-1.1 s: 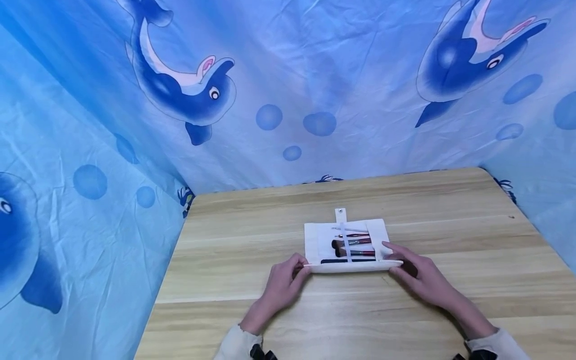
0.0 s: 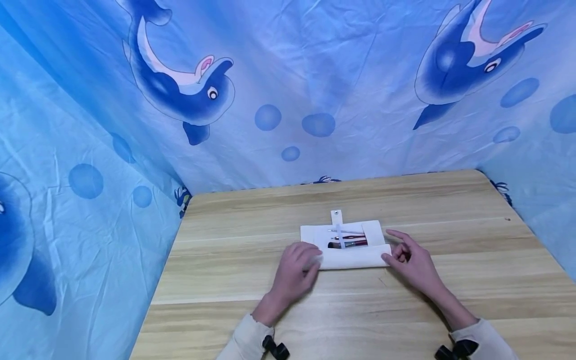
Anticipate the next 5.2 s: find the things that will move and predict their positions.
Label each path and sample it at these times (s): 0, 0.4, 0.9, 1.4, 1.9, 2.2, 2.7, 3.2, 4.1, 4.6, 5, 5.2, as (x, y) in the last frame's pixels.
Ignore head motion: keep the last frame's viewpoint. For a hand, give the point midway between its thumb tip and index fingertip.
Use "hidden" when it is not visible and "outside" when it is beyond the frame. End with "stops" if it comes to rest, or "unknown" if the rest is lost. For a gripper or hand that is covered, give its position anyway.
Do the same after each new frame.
left hand: (316, 260) (326, 271) (325, 269) (322, 263) (314, 251) (311, 242) (308, 233) (327, 246) stops
right hand: (383, 246) (383, 245) (370, 262) (373, 251) (372, 243) (372, 237) (370, 231) (370, 232) (343, 211) (336, 216) stops

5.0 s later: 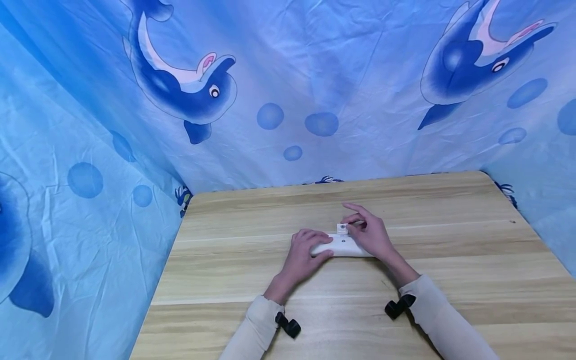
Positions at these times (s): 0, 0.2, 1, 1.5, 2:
right hand: (341, 217) (341, 221) (338, 232) (339, 232) (339, 237)

